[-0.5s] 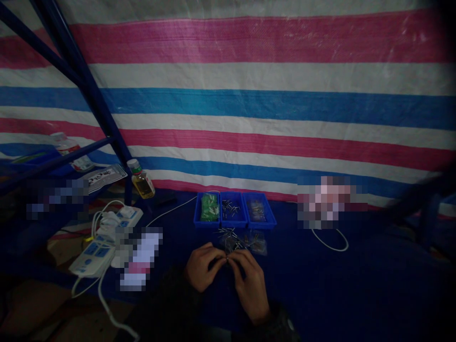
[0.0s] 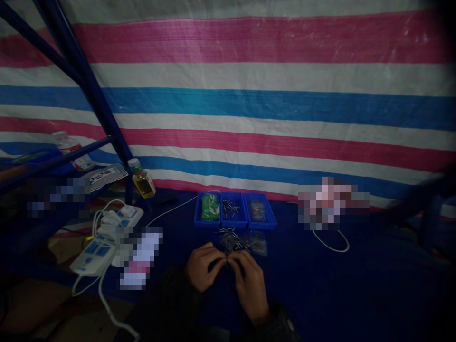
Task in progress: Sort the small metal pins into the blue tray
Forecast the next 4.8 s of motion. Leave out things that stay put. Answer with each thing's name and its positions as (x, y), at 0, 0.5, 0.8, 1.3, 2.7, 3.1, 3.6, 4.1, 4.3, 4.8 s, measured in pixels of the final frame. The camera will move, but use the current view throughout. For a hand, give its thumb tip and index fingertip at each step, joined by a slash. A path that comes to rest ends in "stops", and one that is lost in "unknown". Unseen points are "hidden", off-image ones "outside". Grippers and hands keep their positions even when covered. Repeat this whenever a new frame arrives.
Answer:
small metal pin: (227, 257) (228, 258) (228, 258) (227, 256) (235, 249) (246, 225) hidden hidden hidden hidden
small metal pin: hidden hidden hidden hidden hidden hidden (217, 232) (226, 253) stops
left hand: (226, 258)/(230, 264) (226, 257)/(229, 264) (226, 258)/(229, 264) (223, 255)/(225, 261) (216, 246)/(216, 254) (213, 233)/(216, 230) (212, 235)/(213, 238) (220, 251)/(222, 256) (222, 253)/(225, 257) (226, 257)/(230, 259)
right hand: (233, 258)/(226, 263) (233, 260)/(227, 264) (234, 258)/(229, 263) (232, 259)/(228, 260) (240, 247)/(236, 251) (247, 226)/(245, 221) (240, 250)/(236, 250) (236, 254)/(231, 250) (236, 254)/(230, 256) (233, 257)/(226, 258)

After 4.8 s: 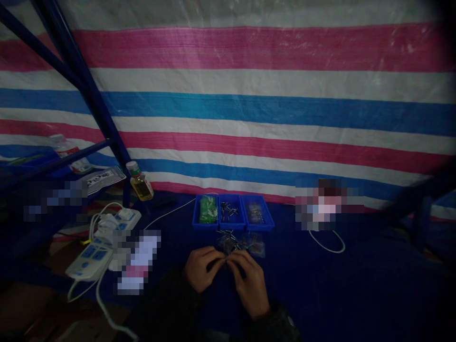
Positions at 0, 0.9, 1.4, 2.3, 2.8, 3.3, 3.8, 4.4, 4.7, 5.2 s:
left hand: (224, 260)/(228, 262) (225, 261)/(227, 264) (224, 260)/(226, 264) (224, 260)/(227, 264) (223, 258)/(226, 262) (222, 255)/(225, 259) (215, 240)/(217, 237) (218, 241)/(218, 243) (217, 242)/(218, 242) (205, 244)/(211, 242)
right hand: (231, 260)/(224, 261) (233, 261)/(228, 266) (234, 263)/(228, 264) (236, 260)/(231, 264) (235, 260)/(232, 261) (241, 255)/(238, 265) (245, 219)/(246, 210) (242, 255)/(240, 247) stops

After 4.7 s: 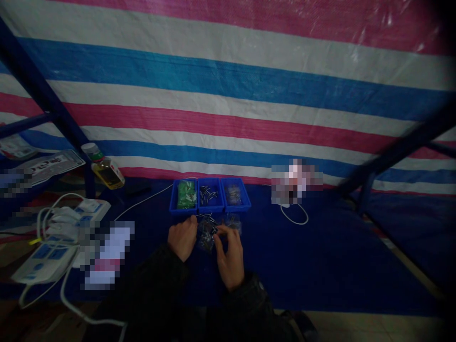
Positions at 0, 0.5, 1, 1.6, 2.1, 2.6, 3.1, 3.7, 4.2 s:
small metal pin: hidden (192, 221) (204, 239) stops
left hand: (194, 227)/(196, 226) (183, 230)/(189, 228) (200, 240)/(202, 244) (202, 243)/(206, 246) (202, 243)/(205, 248) (201, 243)/(205, 247) (200, 241)/(203, 247) stops
right hand: (218, 236)/(216, 229) (219, 236)/(216, 228) (211, 241)/(205, 241) (209, 242)/(202, 244) (212, 240)/(207, 250) (210, 243)/(204, 246) (210, 243)/(205, 247) stops

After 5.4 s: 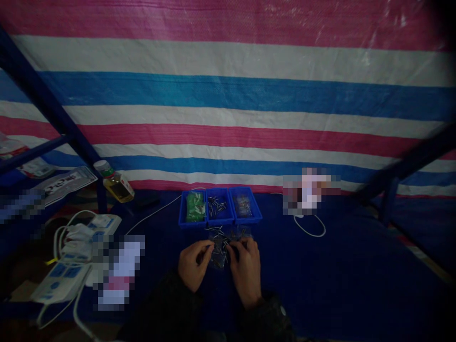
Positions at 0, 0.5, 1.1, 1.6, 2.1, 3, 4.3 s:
small metal pin: (227, 243) (231, 245) (222, 259) (221, 260) (220, 260) (221, 257) (222, 260)
left hand: (212, 247)/(214, 246) (211, 249)/(214, 240) (221, 260)/(223, 264) (218, 258)/(219, 266) (218, 258)/(219, 266) (218, 255)/(219, 263) (219, 259)/(221, 266)
right hand: (230, 245)/(229, 245) (237, 248)/(233, 248) (229, 259)/(224, 261) (226, 260)/(221, 266) stops

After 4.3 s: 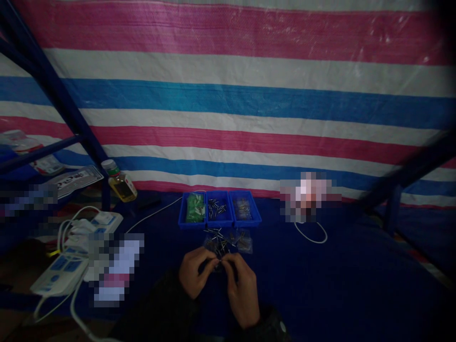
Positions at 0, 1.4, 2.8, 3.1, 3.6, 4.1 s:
small metal pin: hidden hidden hidden (231, 256) (219, 255) (217, 261)
left hand: (217, 259)/(218, 267) (216, 257)/(213, 270) (209, 230)/(213, 223) (206, 250)/(213, 243) (211, 253)/(215, 260) (217, 260)/(219, 269)
right hand: (227, 262)/(221, 265) (229, 261)/(223, 265) (232, 254)/(232, 257) (236, 257)/(234, 262) (227, 258)/(222, 262) (224, 262)/(218, 270)

